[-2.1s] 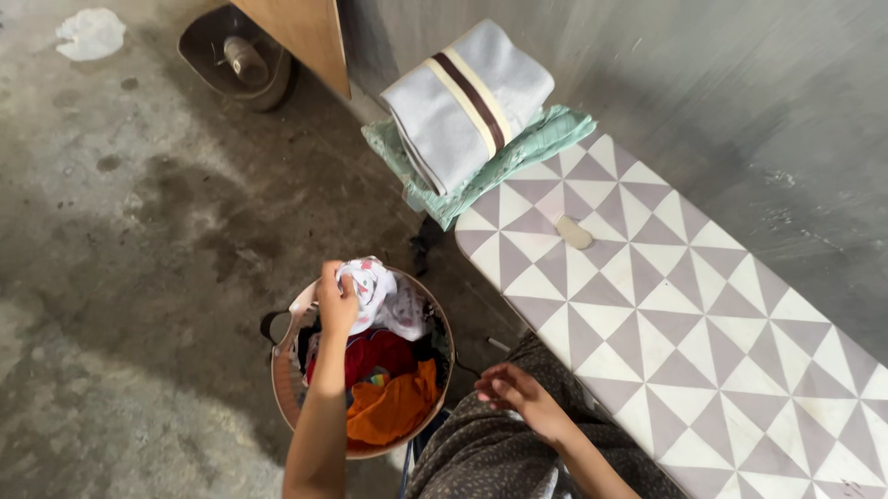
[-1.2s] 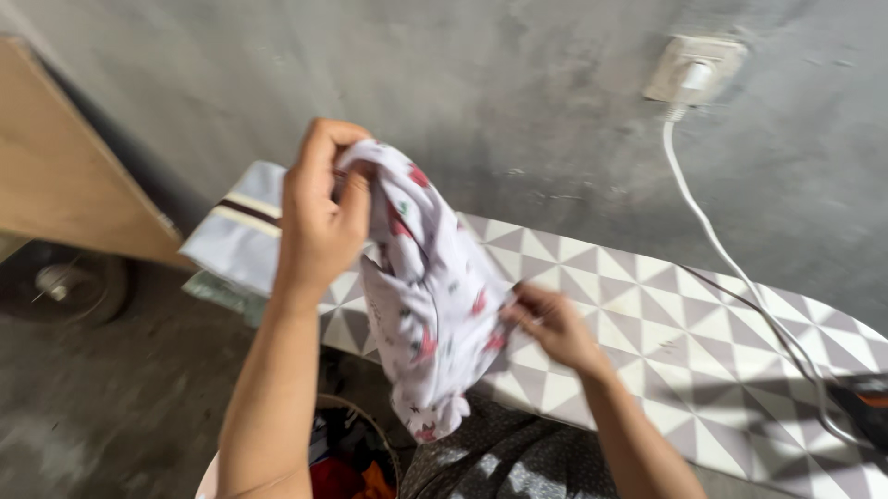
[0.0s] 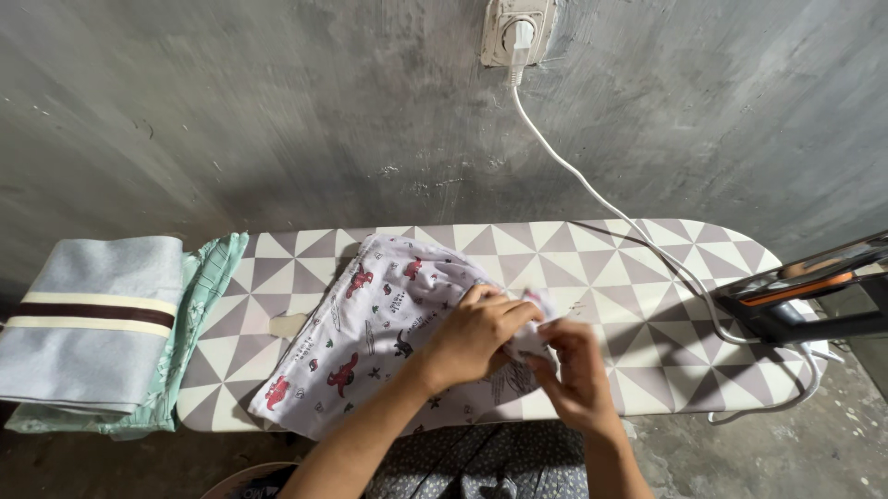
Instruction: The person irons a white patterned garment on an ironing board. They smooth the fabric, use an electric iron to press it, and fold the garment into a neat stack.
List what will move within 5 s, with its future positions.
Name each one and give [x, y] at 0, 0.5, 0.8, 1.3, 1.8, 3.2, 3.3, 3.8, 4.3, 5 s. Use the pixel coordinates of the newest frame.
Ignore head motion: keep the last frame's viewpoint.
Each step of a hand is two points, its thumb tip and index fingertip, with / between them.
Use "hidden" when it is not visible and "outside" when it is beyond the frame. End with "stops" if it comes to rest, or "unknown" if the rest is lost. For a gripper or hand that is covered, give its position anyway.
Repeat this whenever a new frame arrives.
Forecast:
white dinosaur-print T-shirt: [402, 333] [495, 294] [474, 225] [451, 265] [403, 259] [447, 304] [448, 305] [474, 327] [532, 327] [480, 355]
left hand: [505, 333]/[545, 307] [448, 215]/[432, 210] [379, 214]/[376, 230] [414, 279]/[394, 204] [360, 254]/[341, 174] [345, 339]/[298, 306] [351, 362]/[303, 331] [365, 431]/[326, 373] [432, 410]/[412, 387] [290, 387]/[284, 339]
right hand: [529, 365]/[545, 327] [616, 247]/[601, 256] [550, 141]/[563, 85] [492, 302]/[499, 284] [456, 343]/[468, 302] [601, 342]/[615, 333] [593, 348]/[611, 345] [693, 374]/[702, 379] [736, 389]/[742, 369] [740, 313]/[749, 307]

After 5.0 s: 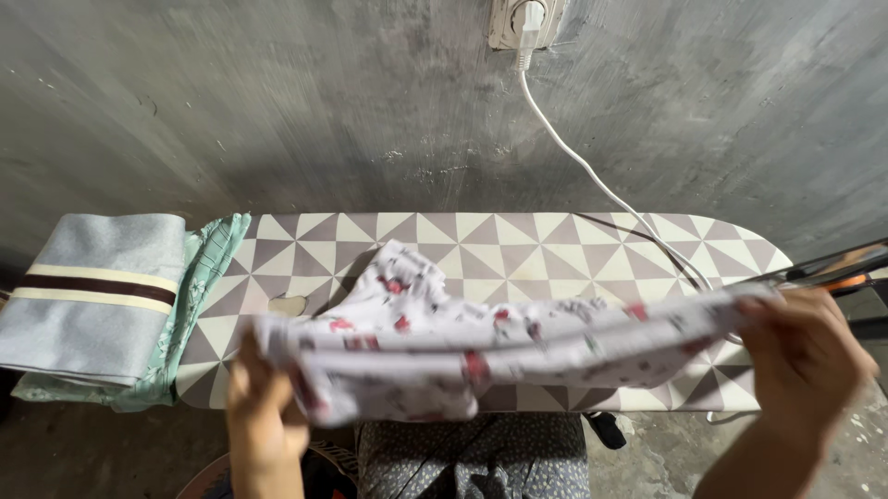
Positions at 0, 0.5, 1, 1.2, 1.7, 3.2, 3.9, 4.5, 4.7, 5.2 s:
white dinosaur-print T-shirt: [479, 344] [413, 144] [466, 288] [468, 293] [461, 297] stops
black and orange electric iron: [846, 284] [846, 284] [846, 284] [846, 284] [844, 281] [604, 286] [515, 283] [598, 250] [571, 283] [538, 235]
left hand: [286, 368]/[282, 321] [297, 166]/[222, 74] [378, 374]/[352, 303] [358, 396]/[328, 318] [368, 326]/[334, 288] [365, 338]/[355, 307] [364, 339]/[349, 304] [362, 339]/[348, 304] [361, 339]/[347, 306] [350, 336]/[342, 308]
right hand: [747, 311]/[756, 304] [764, 172]/[754, 177] [624, 349]/[622, 339] [658, 354]/[666, 342] outside [602, 342]/[629, 317] [476, 320]/[507, 288] [563, 269]/[595, 255] [544, 333]/[563, 305] [501, 241]/[531, 224]

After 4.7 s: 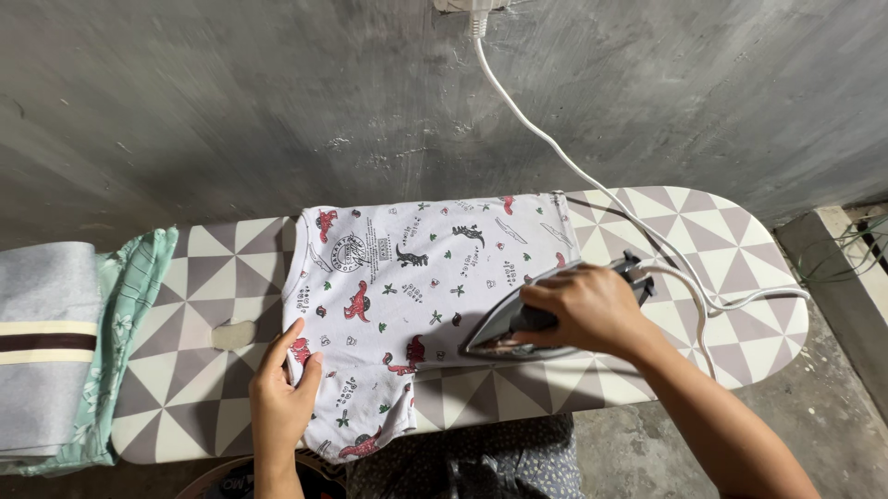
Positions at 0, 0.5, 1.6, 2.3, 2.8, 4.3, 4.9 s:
black and orange electric iron: [548, 319] [514, 241] [415, 252] [366, 248] [329, 296] [415, 329] [319, 337]
left hand: [318, 357]/[298, 322] [305, 356]/[293, 325] [297, 359]/[282, 326] [290, 362]/[250, 336] [289, 363]/[221, 354] [274, 402]/[231, 383] [278, 403]/[234, 385]
right hand: [515, 332]/[532, 299] [463, 235]/[493, 213] [365, 256]/[393, 225] [310, 239]/[340, 206] [277, 307]/[303, 265] [381, 348]/[399, 308] [267, 350]/[295, 306]

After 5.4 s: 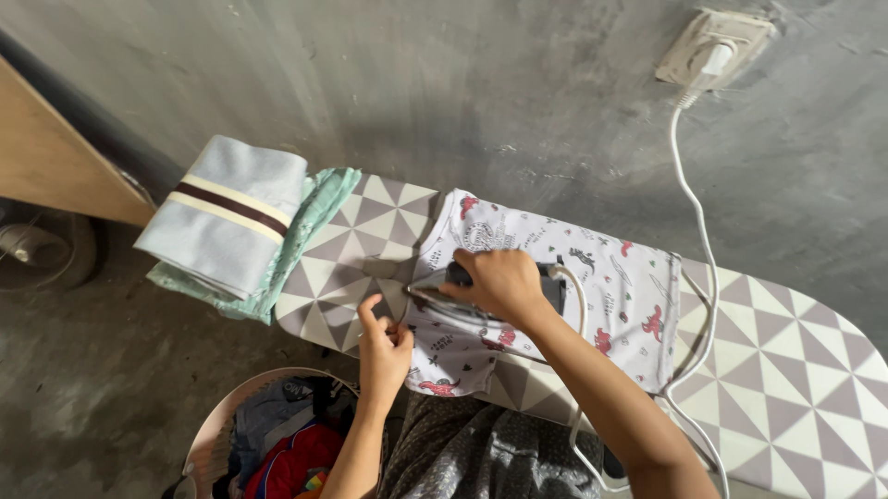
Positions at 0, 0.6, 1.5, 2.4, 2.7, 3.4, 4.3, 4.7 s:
black and orange electric iron: [488, 294] [542, 319] [539, 318] [546, 296] [633, 340] [628, 315] [489, 338] [483, 313]
left hand: [405, 327]/[381, 296] [403, 325]/[380, 295] [403, 327]/[381, 298] [403, 325]/[385, 296] [433, 287]/[409, 259] [443, 240]/[440, 199] [435, 241]/[435, 208] [435, 241]/[435, 209]
right hand: [444, 289]/[471, 267] [495, 318]/[521, 293] [490, 318]/[521, 296] [504, 295]/[535, 274] [590, 325]/[626, 319] [577, 301]/[617, 291] [450, 362]/[477, 327] [435, 312]/[472, 289]

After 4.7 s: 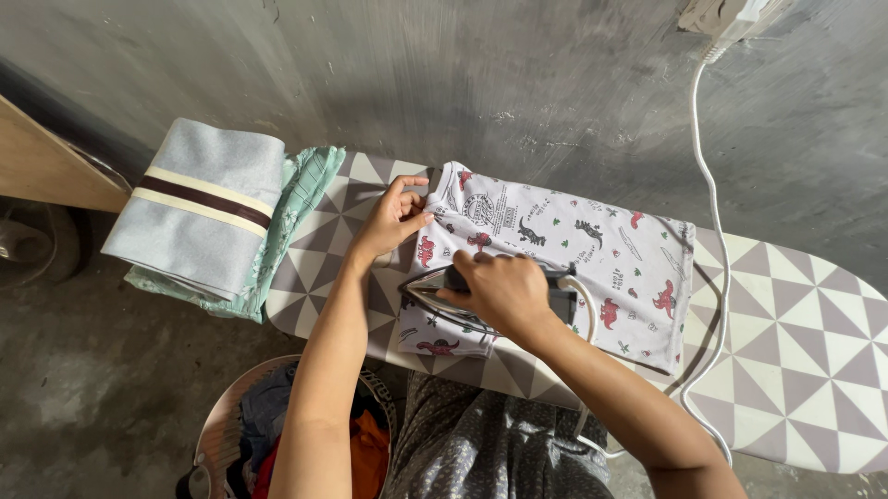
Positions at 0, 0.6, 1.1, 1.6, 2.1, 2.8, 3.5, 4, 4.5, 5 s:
black and orange electric iron: [488, 295] [498, 329] [481, 294] [476, 287] [465, 304] [492, 333] [478, 291] [475, 292] [477, 316] [555, 352]
right hand: [437, 298]/[475, 271] [458, 357]/[479, 317] [428, 288]/[468, 261] [428, 286]/[465, 259] [419, 322]/[445, 284] [455, 367]/[476, 322] [428, 289]/[462, 260] [424, 293]/[459, 262] [432, 338]/[450, 298] [515, 357]/[545, 337]

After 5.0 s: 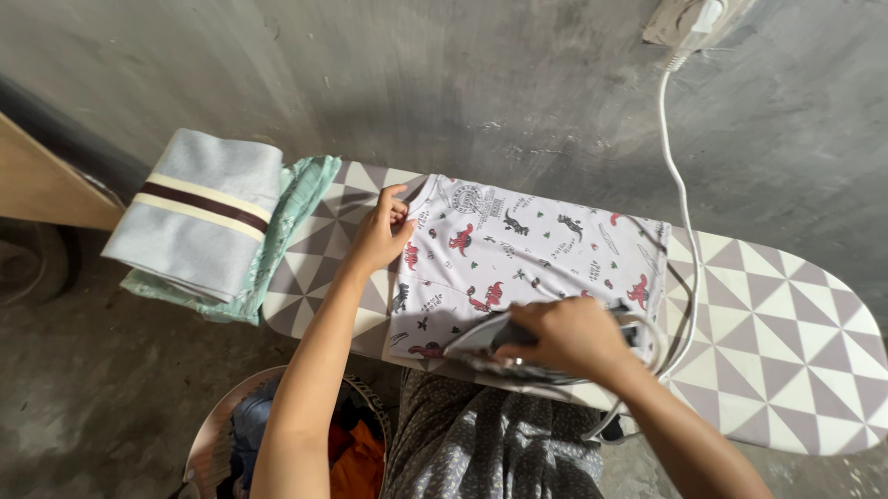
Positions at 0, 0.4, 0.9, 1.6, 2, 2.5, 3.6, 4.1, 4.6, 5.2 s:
white dinosaur-print T-shirt: [516, 270] [516, 270] [516, 270] [516, 270] [516, 270] [516, 270] [516, 270] [516, 270] [516, 251] [515, 255]
black and orange electric iron: [541, 347] [596, 266] [597, 317] [626, 329] [582, 311] [623, 287] [688, 326] [882, 321] [886, 325] outside
left hand: [415, 222]/[404, 189] [418, 232]/[416, 221] [410, 226]/[415, 220] [418, 227]/[423, 218] [420, 233]/[419, 208] [415, 235]/[417, 209] [411, 232]/[412, 208] [411, 231]/[415, 212] [414, 227]/[419, 212] [412, 280]/[411, 250]
right hand: [503, 352]/[531, 333] [551, 253]/[590, 241] [557, 322]/[583, 293] [583, 326]/[615, 308] [539, 301]/[576, 286] [584, 266]/[620, 260] [653, 304]/[686, 302] outside outside [645, 353]/[649, 332]

